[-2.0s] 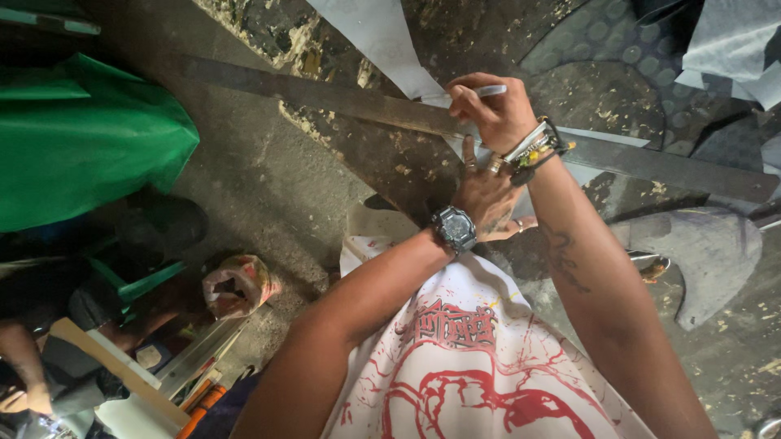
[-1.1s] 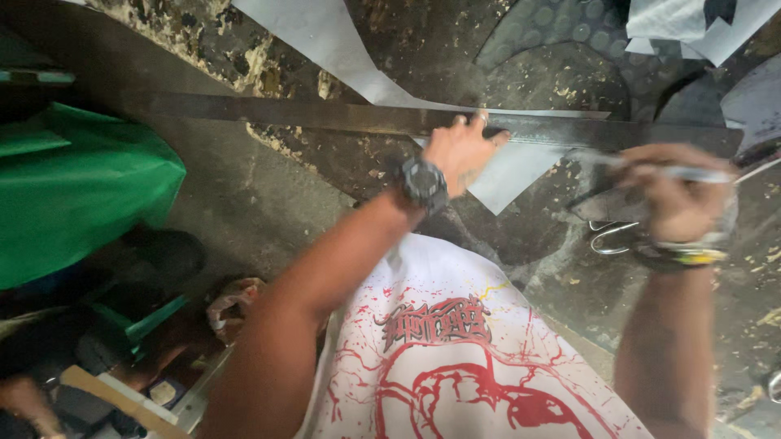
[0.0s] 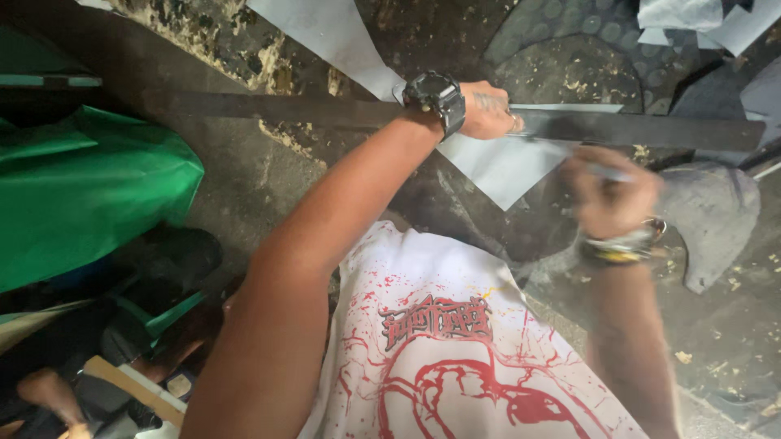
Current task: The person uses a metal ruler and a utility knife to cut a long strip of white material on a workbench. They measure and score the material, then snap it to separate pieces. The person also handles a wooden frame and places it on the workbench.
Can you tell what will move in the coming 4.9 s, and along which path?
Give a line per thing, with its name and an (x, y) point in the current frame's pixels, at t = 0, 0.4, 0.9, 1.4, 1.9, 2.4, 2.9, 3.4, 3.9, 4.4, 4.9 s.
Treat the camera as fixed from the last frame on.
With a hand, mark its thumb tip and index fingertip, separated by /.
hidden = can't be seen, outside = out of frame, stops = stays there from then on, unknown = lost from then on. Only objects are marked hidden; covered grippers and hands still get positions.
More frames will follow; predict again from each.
long metal ruler: (470, 119) (452, 125) (448, 119) (455, 135) (455, 142) (452, 142) (450, 140) (451, 136) (450, 140) (448, 138) (374, 112)
white pen with black tip: (592, 168) (682, 192) (646, 101) (616, 113) (619, 118) (620, 117) (511, 182) (557, 171) (623, 136) (556, 99) (591, 110)
left hand: (516, 122)/(493, 127) (483, 168)/(499, 135) (420, 141)/(407, 97) (420, 150)/(409, 116) (420, 155)/(412, 124) (423, 153)/(411, 124) (418, 147)/(412, 124) (419, 143)/(412, 120) (386, 150)/(368, 115) (264, 122)/(272, 124) (189, 73)/(193, 103)
right hand: (577, 168)/(581, 157) (672, 193)/(678, 183) (598, 147)/(634, 119) (603, 166)/(613, 140) (606, 164)/(614, 144) (606, 160)/(614, 141) (514, 182)/(508, 179) (565, 164)/(553, 167) (621, 171)/(621, 155) (535, 158)/(544, 122) (557, 171)/(569, 142)

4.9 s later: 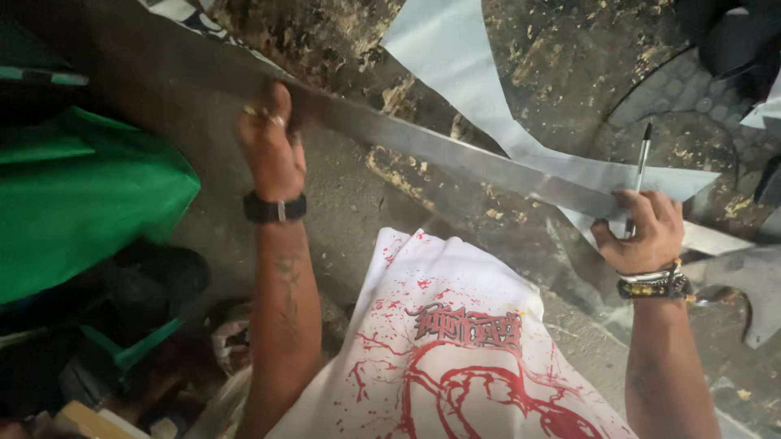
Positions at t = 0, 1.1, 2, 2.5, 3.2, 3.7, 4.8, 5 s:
long metal ruler: (451, 152) (743, 143) (622, 175) (508, 138) (464, 168) (472, 167) (473, 176) (474, 176)
white pen with black tip: (639, 173) (780, 150) (618, 293) (551, 278) (533, 310) (533, 295) (556, 322) (567, 329)
white bow-tie-shaped material piece: (527, 149) (502, 148) (526, 201) (566, 206) (556, 190) stops
left hand: (278, 93)/(271, 122) (509, 204)/(534, 169) (553, 227)/(568, 212) (422, 87)/(420, 59) (445, 86)/(436, 83) (424, 76)/(442, 35) (423, 86)/(444, 61) (426, 86)/(446, 60)
right hand: (601, 222)/(617, 198) (660, 219)/(713, 204) (573, 301)/(597, 296) (511, 290)/(535, 279) (485, 313)/(508, 309) (486, 299)/(507, 295) (492, 316)/(539, 315) (552, 327)/(564, 318)

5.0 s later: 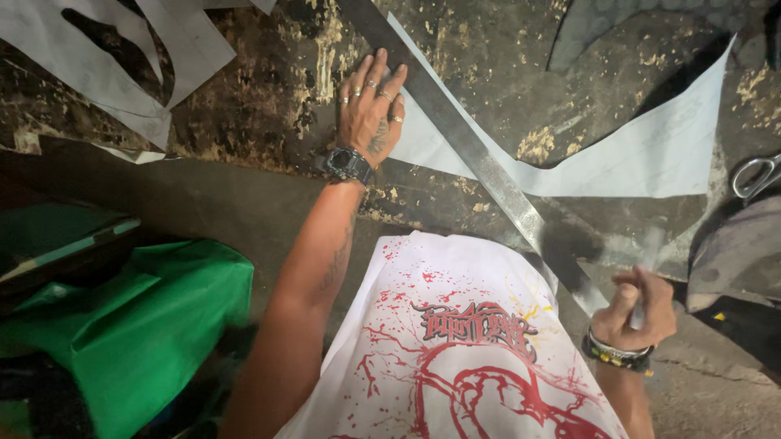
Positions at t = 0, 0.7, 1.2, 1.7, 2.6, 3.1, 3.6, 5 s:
long metal ruler: (478, 159) (444, 86) (477, 124) (478, 128) (475, 114) (476, 139) (476, 144) (462, 172)
white pen with black tip: (644, 274) (428, 95) (496, 180) (521, 149) (506, 100) (663, 218) (632, 281) (609, 293)
left hand: (395, 99)/(402, 67) (372, 78)/(382, 10) (375, 68)/(393, 20) (370, 68)/(386, 18) (379, 68)/(395, 24) (373, 69)/(382, 25) (381, 61)/(384, 25) (365, 92)/(367, 51)
right hand: (626, 279)/(637, 263) (435, 119)/(432, 97) (496, 190)/(491, 175) (530, 170)/(529, 152) (502, 100)/(500, 96) (643, 248)/(641, 232) (581, 306)/(604, 288) (566, 314)/(584, 296)

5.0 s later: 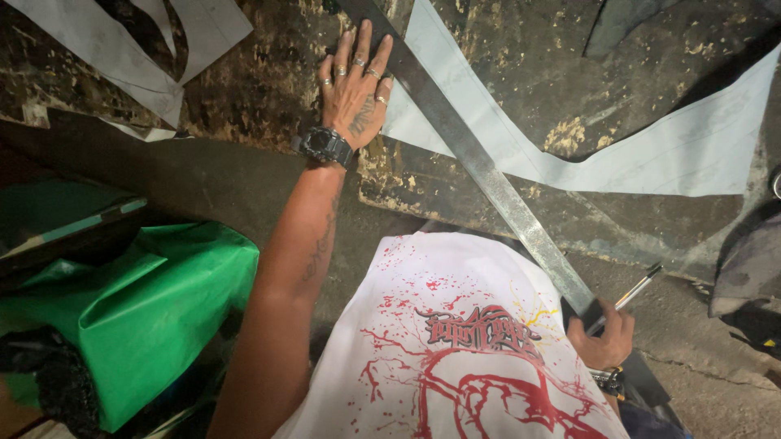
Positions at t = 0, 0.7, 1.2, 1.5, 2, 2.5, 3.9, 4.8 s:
long metal ruler: (482, 168) (481, 168) (479, 169) (479, 170) (480, 169) (468, 138) (485, 154) (485, 132)
white pen with black tip: (627, 298) (625, 298) (621, 299) (621, 301) (645, 318) (456, 148) (617, 246) (469, 147)
left hand: (384, 81)/(389, 38) (382, 83)/(389, 41) (382, 84)/(386, 40) (381, 85)/(386, 41) (381, 85)/(387, 41) (389, 78)/(394, 35) (403, 101)/(401, 37) (419, 113)/(410, 25)
right hand: (581, 317)/(601, 300) (577, 318)/(599, 301) (574, 320)/(595, 302) (575, 321)/(595, 305) (578, 326)/(608, 315) (463, 183)/(465, 159) (609, 260)/(608, 248) (483, 183)/(482, 159)

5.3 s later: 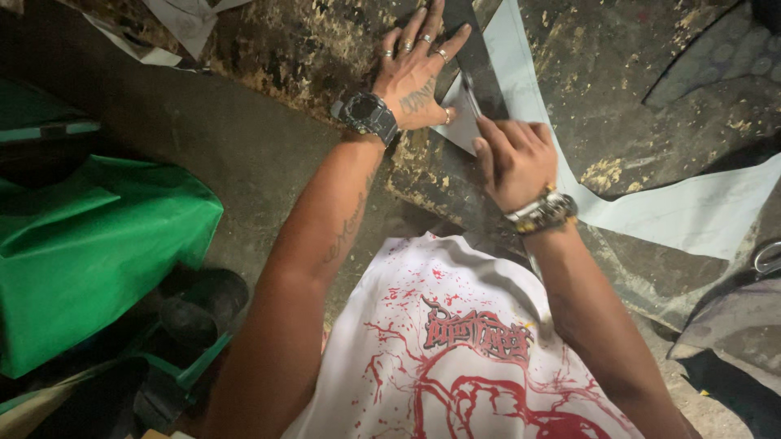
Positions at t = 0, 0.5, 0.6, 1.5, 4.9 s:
long metal ruler: (494, 110) (505, 163) (504, 168) (730, 130) hidden
white pen with black tip: (476, 107) (631, 279) (628, 306) (750, 280) hidden
left hand: (452, 115)/(467, 24) (444, 118)/(459, 30) (445, 108)/(459, 27) (514, 163)/(526, 131) (475, 123)/(492, 110)
right hand: (481, 139)/(482, 121) (600, 295)/(608, 281) (569, 315)/(604, 308) (663, 279)/(697, 281) (732, 239)/outside

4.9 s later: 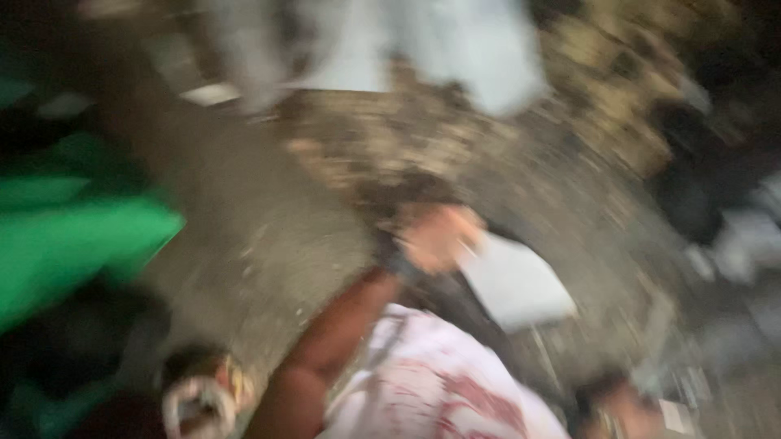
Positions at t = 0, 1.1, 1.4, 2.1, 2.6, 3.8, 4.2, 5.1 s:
long metal ruler: hidden (672, 269) (678, 264) (689, 267) (711, 300) (561, 248) (552, 240) (551, 243)
white pen with black tip: hidden (614, 384) (617, 380) (642, 385) (658, 419) (604, 391) (596, 370) (590, 345)
tapered grey-white material strip: hidden (689, 218) (682, 157) (501, 203) (507, 231) (543, 213) (540, 209) (536, 221)
left hand: (465, 232)/(481, 227) (689, 230)/(668, 215) (669, 138)/(662, 127) (500, 249)/(474, 223) (505, 268)/(501, 252) (547, 262)/(552, 196) (543, 261)/(541, 184) (546, 251)/(537, 187)
right hand: (642, 379)/(676, 402) (571, 365)/(606, 371) (574, 369)/(612, 368) (591, 378)/(629, 372) (611, 412)/(645, 402) (563, 404)/(593, 382) (554, 391)/(581, 368) (580, 375)/(593, 366)

